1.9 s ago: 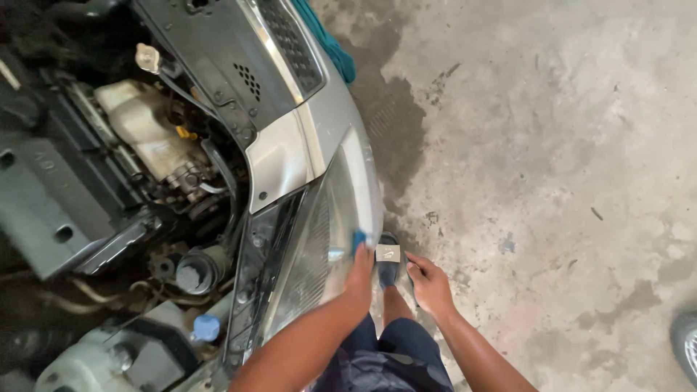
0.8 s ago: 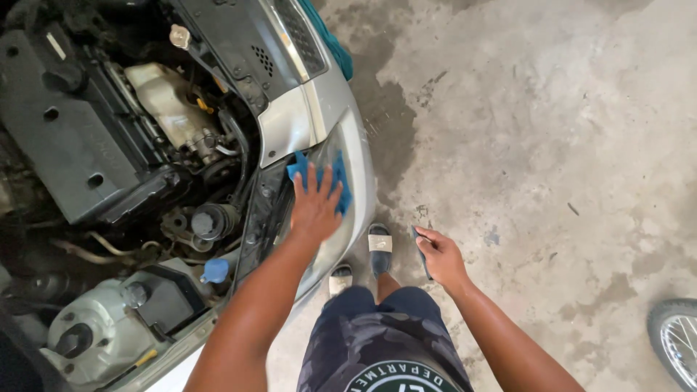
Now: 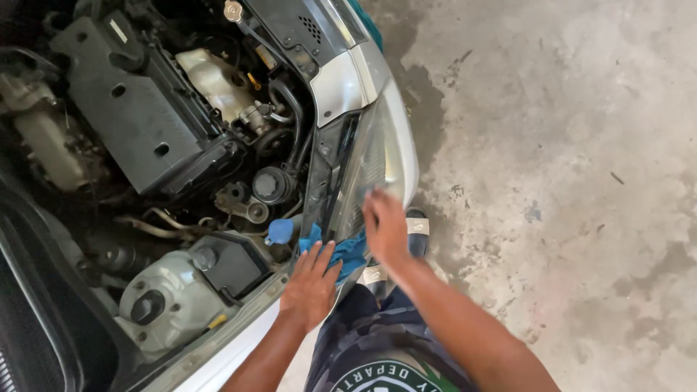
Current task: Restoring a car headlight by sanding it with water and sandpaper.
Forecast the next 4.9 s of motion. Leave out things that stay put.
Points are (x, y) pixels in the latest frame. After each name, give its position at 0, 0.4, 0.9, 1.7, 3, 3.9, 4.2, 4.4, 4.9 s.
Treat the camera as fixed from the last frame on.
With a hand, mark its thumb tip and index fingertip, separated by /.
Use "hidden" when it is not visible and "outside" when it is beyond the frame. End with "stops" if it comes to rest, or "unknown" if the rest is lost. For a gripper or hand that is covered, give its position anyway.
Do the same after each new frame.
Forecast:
small blue cloth: (335, 248) (336, 240) (355, 204) (357, 183) (359, 183) (363, 173) stops
dark grey folded sandpaper: (375, 200) (375, 152) (388, 155) (392, 194) (384, 125) (394, 122) (391, 161) (393, 122) (386, 113)
left hand: (332, 286)/(338, 263) (342, 270)/(348, 245) (360, 219)/(364, 194) (368, 197)/(367, 180) (369, 198)/(370, 182) (375, 190)/(371, 177) stops
right hand: (367, 207)/(369, 195) (377, 167)/(376, 156) (386, 163)/(389, 153) (388, 199)/(390, 192) (383, 127)/(385, 121) (390, 123)/(392, 119) (389, 161)/(393, 148) (390, 122)/(391, 119) (383, 121)/(384, 120)

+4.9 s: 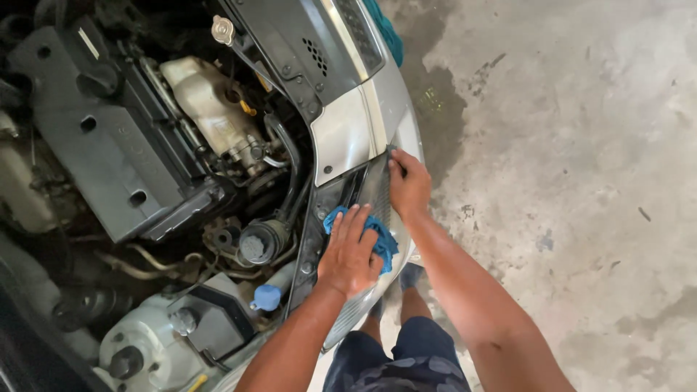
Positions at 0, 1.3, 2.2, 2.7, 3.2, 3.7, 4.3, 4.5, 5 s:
dark grey folded sandpaper: (394, 159) (398, 170) (394, 175) (402, 164) (403, 167) (407, 191) (405, 176) (403, 227) (403, 211)
right hand: (390, 169)/(392, 166) (396, 172)/(399, 162) (401, 185)/(396, 168) (399, 165)/(399, 153) (403, 170)/(403, 159) (405, 191)/(405, 181) (401, 180)/(403, 167) (401, 229)/(402, 218) (404, 211)/(406, 200)

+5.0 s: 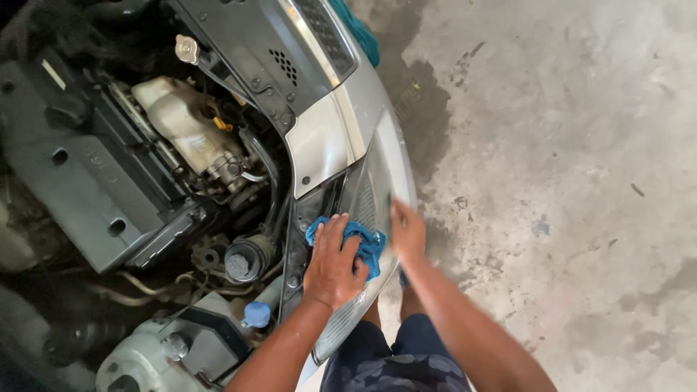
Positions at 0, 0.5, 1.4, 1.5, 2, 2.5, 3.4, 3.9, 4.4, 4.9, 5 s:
dark grey folded sandpaper: (393, 209) (399, 221) (385, 178) (381, 197) (376, 190) (367, 191) (365, 175) (387, 169) (390, 170) (435, 244) (435, 243)
right hand: (394, 210)/(395, 198) (398, 223)/(400, 212) (385, 183)/(385, 170) (385, 206)/(382, 192) (378, 198)/(375, 184) (373, 204)/(365, 187) (371, 194)/(364, 177) (385, 171)/(385, 159) (390, 177)/(389, 167) (437, 231)/(434, 218) (439, 231)/(434, 217)

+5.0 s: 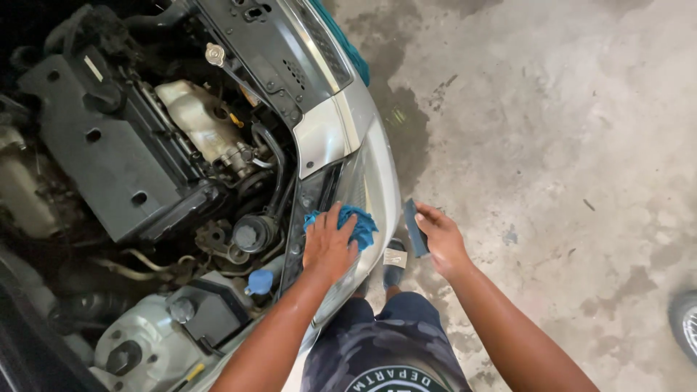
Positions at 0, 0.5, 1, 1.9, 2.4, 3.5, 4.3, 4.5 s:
small blue cloth: (345, 225) (329, 227) (348, 225) (362, 188) (373, 161) (377, 160) (370, 164) (374, 206)
dark grey folded sandpaper: (415, 228) (363, 240) (311, 221) (331, 206) (345, 197) (347, 195) (338, 214) (328, 224)
left hand: (353, 243)/(354, 218) (362, 249)/(363, 231) (306, 233)/(311, 224) (326, 214)/(319, 194) (336, 207)/(334, 185) (337, 209)/(334, 187) (327, 227)/(325, 204) (316, 235)/(313, 210)
right hand: (418, 216)/(414, 206) (364, 229)/(364, 220) (328, 249)/(339, 220) (357, 212)/(363, 188) (366, 155)/(365, 152) (376, 144)/(373, 145) (365, 187)/(362, 170) (359, 228)/(374, 207)

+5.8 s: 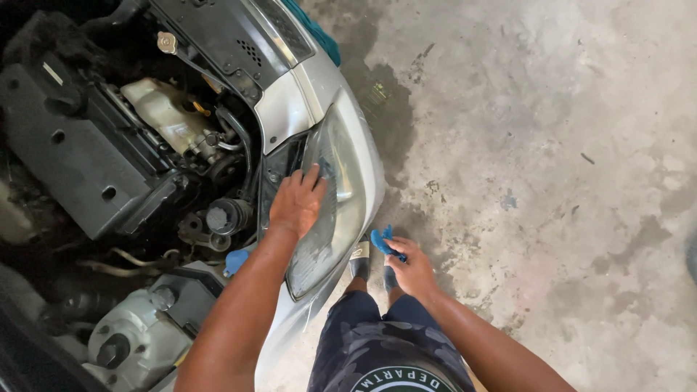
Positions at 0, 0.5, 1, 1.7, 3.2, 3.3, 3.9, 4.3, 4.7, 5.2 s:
small blue cloth: (384, 243) (389, 242) (392, 232) (382, 231) (400, 236) (396, 235) (385, 230) (377, 220) (358, 198) (312, 237)
dark grey folded sandpaper: (322, 173) (345, 199) (348, 187) (352, 220) (358, 243) (348, 193) (333, 153) (317, 210) (317, 233) (277, 220)
left hand: (313, 199)/(323, 181) (324, 227)/(344, 203) (345, 200)/(343, 188) (350, 240)/(351, 224) (345, 254)/(344, 245) (338, 214)/(343, 204) (322, 174)/(331, 159) (307, 235)/(320, 214) (307, 264)/(316, 241) (274, 244)/(274, 226)
right hand: (388, 258)/(386, 241) (392, 257)/(389, 240) (393, 247)/(394, 233) (391, 238)/(392, 221) (406, 245)/(409, 230) (404, 242)/(408, 227) (391, 238)/(392, 221) (385, 227)/(387, 209) (370, 198)/(367, 182) (312, 265)/(312, 240)

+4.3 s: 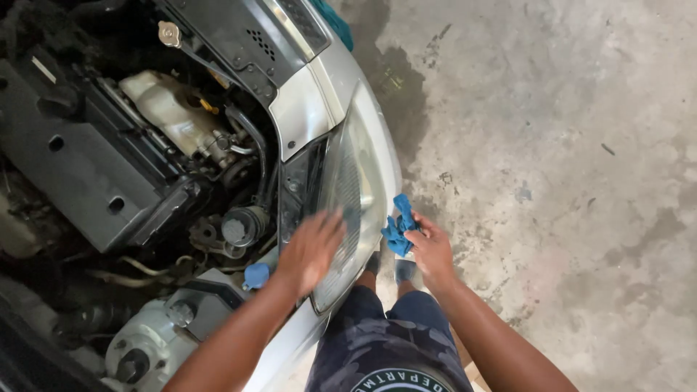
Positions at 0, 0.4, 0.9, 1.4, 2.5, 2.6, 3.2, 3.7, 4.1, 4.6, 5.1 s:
small blue cloth: (399, 225) (383, 208) (334, 249) (342, 204) (406, 258) (410, 267) (417, 263) (420, 259) (420, 256) stops
dark grey folded sandpaper: (338, 219) (339, 245) (299, 234) (302, 218) (370, 212) (369, 247) (375, 210) (376, 178) (380, 191) (379, 202) (364, 163)
left hand: (328, 246)/(341, 223) (330, 278)/(338, 253) (297, 260)/(296, 241) (300, 243)/(299, 225) (360, 236)/(362, 217) (362, 267)/(363, 254) (368, 231)/(365, 222) (379, 199)/(373, 191) (375, 207)/(373, 197) (373, 210)/(370, 207) (354, 186)/(353, 182)
right hand: (408, 234)/(408, 214) (398, 210)/(393, 190) (335, 278)/(334, 252) (325, 254)/(336, 212) (410, 259)/(405, 247) (415, 268)/(411, 256) (423, 264)/(420, 251) (424, 264)/(419, 252) (425, 258)/(419, 245) (424, 257)/(421, 244) (419, 258)/(419, 247)

